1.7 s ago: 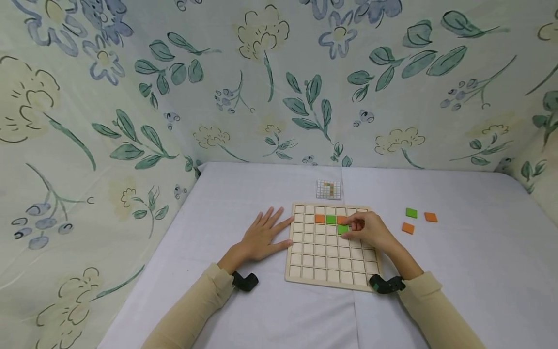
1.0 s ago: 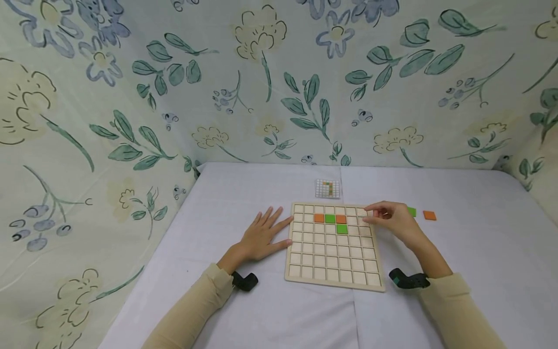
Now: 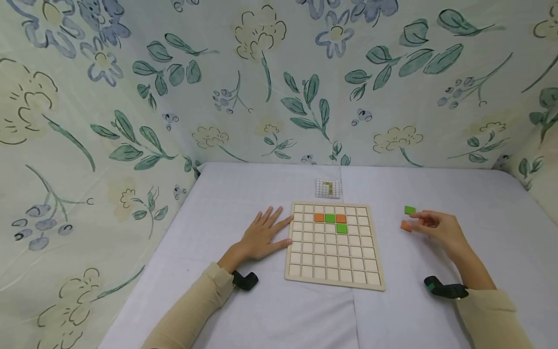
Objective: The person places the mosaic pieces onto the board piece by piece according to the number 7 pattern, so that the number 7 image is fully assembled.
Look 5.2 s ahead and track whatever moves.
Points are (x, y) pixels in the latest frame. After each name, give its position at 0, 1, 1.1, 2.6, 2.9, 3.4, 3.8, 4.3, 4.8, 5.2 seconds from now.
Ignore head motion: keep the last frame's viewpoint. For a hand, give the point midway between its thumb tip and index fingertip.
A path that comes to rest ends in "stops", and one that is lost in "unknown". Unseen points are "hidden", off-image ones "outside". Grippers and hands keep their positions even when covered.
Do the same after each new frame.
orange square mosaic tile: (406, 226) (406, 225) (407, 226) (389, 219) (376, 221) (355, 229) (346, 234) (343, 236) stops
right hand: (417, 222) (415, 229) (415, 228) (396, 222) (383, 225) (362, 231) (352, 235) (349, 239) stops

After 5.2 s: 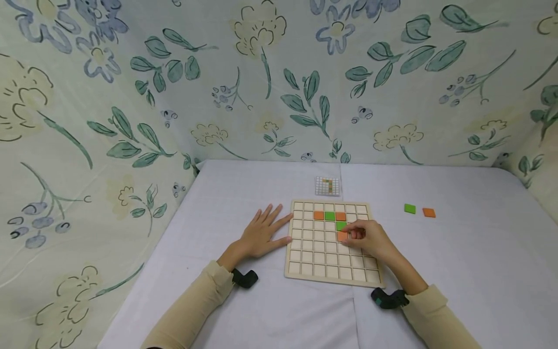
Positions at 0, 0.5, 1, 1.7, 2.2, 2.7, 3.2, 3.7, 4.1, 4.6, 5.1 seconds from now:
right hand: (348, 238) (352, 235) (378, 218) (419, 208) (423, 207) (419, 209) (418, 211) (419, 212) (421, 209) (422, 209) (414, 212)

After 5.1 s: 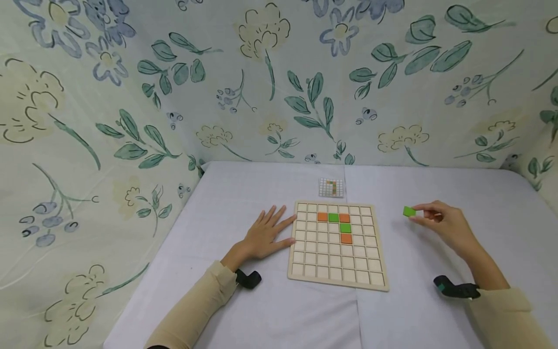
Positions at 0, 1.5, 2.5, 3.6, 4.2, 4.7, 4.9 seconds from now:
green square mosaic tile: (409, 211) (358, 239) (348, 248) stops
right hand: (419, 214) (364, 244) (356, 251) (354, 251) (364, 239) (393, 220) (406, 214)

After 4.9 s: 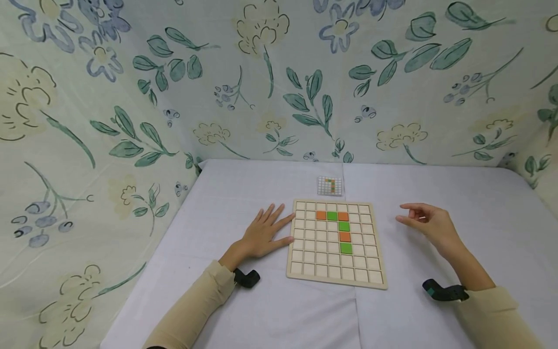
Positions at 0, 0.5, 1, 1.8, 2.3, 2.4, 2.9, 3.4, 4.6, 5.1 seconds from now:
orange square mosaic tile: (433, 213) (433, 213) (433, 213) (433, 212) (432, 213) (432, 213) (433, 213) (428, 212) (366, 242) (353, 255)
right hand: (405, 213) (429, 208) (444, 210) (441, 213) (440, 215) (440, 215) (441, 215) (436, 215) (372, 246) (358, 259)

